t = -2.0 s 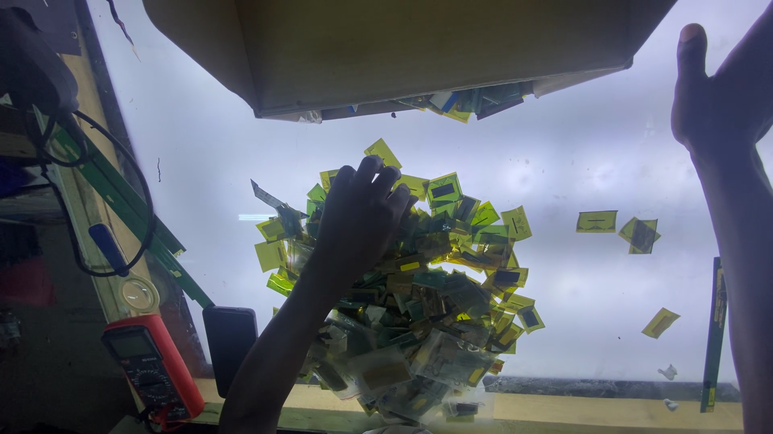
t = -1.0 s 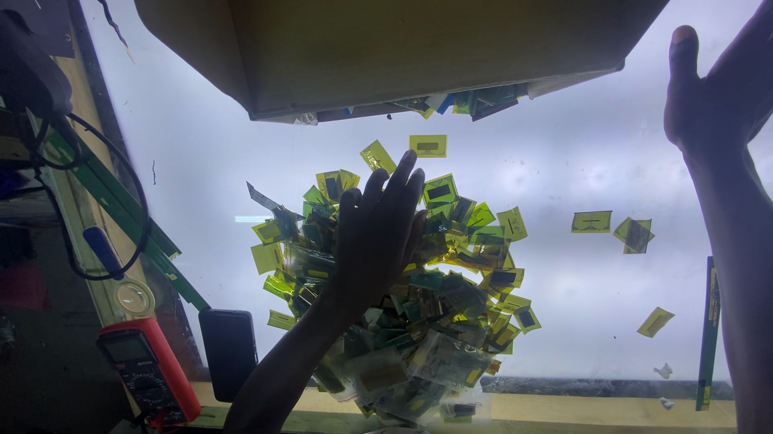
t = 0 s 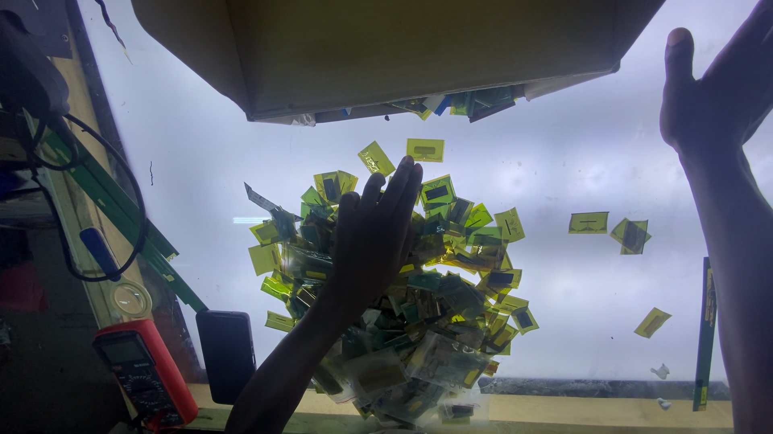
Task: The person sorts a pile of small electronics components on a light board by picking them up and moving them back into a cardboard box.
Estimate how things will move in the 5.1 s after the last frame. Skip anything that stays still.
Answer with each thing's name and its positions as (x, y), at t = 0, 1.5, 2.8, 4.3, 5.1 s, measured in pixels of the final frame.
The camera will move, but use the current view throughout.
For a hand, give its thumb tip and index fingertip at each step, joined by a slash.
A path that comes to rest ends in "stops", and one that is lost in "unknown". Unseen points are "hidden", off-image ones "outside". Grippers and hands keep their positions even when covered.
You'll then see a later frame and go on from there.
left hand: (401, 216)/(413, 166) (417, 200)/(419, 151) (456, 200)/(466, 147) (448, 225)/(460, 193) (451, 230)/(463, 191)

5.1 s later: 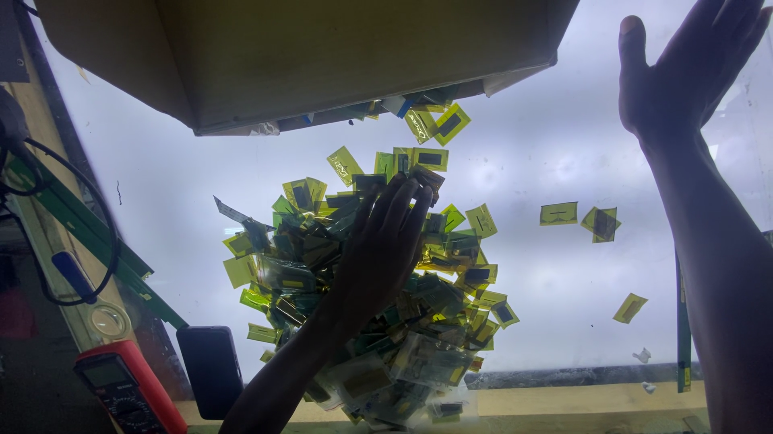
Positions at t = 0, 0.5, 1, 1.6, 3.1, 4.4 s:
yellow film chip with black centre: (449, 124) (449, 124) (450, 153) (450, 176) (450, 176) hidden
left hand: (421, 229)/(428, 190) (444, 213)/(453, 172) (444, 208)/(446, 152) (452, 193)/(444, 133) (444, 238)/(435, 186) (444, 207)/(428, 149)

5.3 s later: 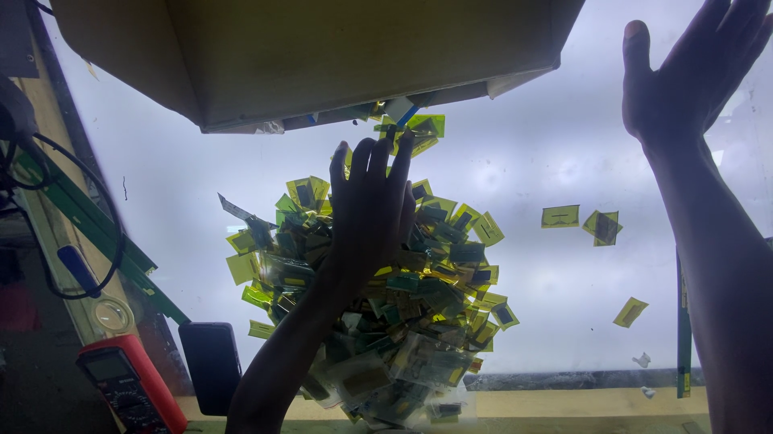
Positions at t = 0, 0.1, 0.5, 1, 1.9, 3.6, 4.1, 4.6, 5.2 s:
pale green film chip: hidden hidden hidden hidden (414, 138) (415, 160) (413, 160) (411, 158) (396, 160)
left hand: (407, 182)/(406, 135) (409, 175)/(400, 135) (418, 156)/(391, 137) (400, 150)/(394, 143) (406, 185)/(400, 152) (405, 205)/(402, 169) (401, 208)/(399, 170) (391, 208)/(394, 167) (391, 211)/(388, 172)

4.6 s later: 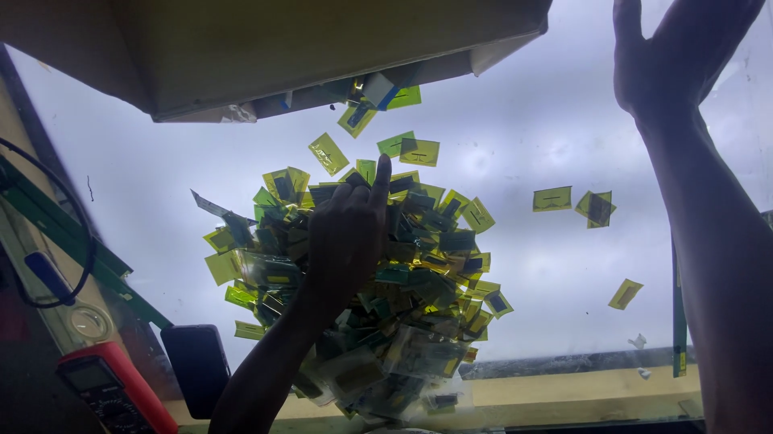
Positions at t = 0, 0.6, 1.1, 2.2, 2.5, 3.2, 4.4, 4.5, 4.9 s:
yellow film chip with brown centre: (356, 117) (356, 117) (356, 117) (367, 139) (366, 138) (369, 147) (427, 201) (429, 201) (436, 203)
pale green film chip: (396, 145) (381, 148) (391, 171) stops
left hand: (378, 198)/(379, 155) (377, 202)/(372, 161) (373, 180)/(364, 133) (337, 154)/(353, 152) (340, 151)/(352, 151) (339, 163)/(342, 160) (421, 224)/(407, 231) (423, 224)/(408, 233) (428, 227)/(412, 243)

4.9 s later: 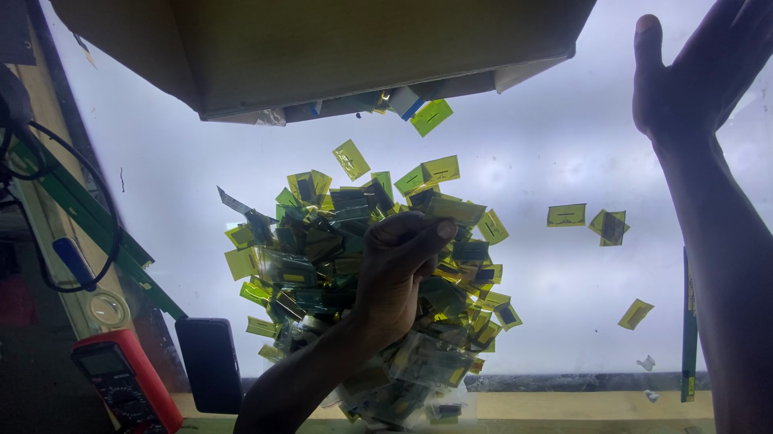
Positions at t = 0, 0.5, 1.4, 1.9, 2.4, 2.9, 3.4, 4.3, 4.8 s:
yellow film chip with brown centre: (457, 210) (456, 209) (441, 214) hidden hidden hidden hidden hidden hidden
yellow film chip with black centre: hidden hidden hidden hidden (374, 116) (369, 149) (369, 149) (369, 149) hidden
left hand: (448, 232)/(431, 246) (447, 231)/(440, 246) (433, 225)/(426, 230) (383, 203)/(390, 193) (402, 195)/(393, 140) (358, 176)/(364, 109) (368, 182)/(353, 127) (352, 178)/(362, 116) (405, 188)/(417, 128)

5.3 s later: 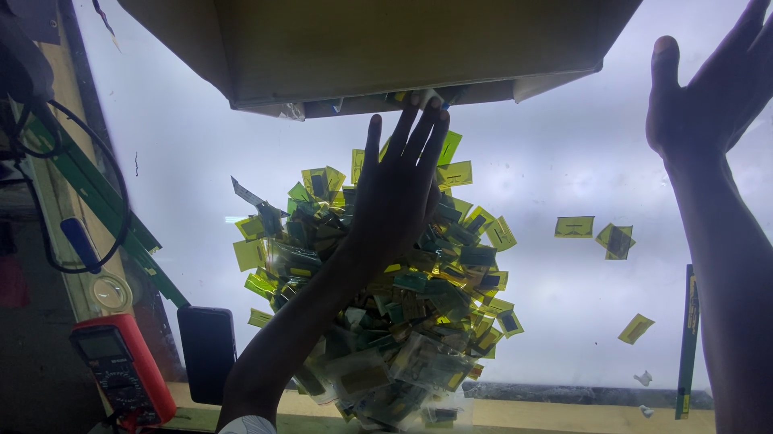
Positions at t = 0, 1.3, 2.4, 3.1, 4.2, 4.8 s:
grey ribbon cable with blue ends: (431, 101) (444, 173) (450, 175) stops
left hand: (427, 177)/(443, 117) (442, 242)/(456, 201) (407, 160)/(410, 97) (400, 205)/(399, 163) (388, 197)/(390, 151) (382, 217)/(385, 182)

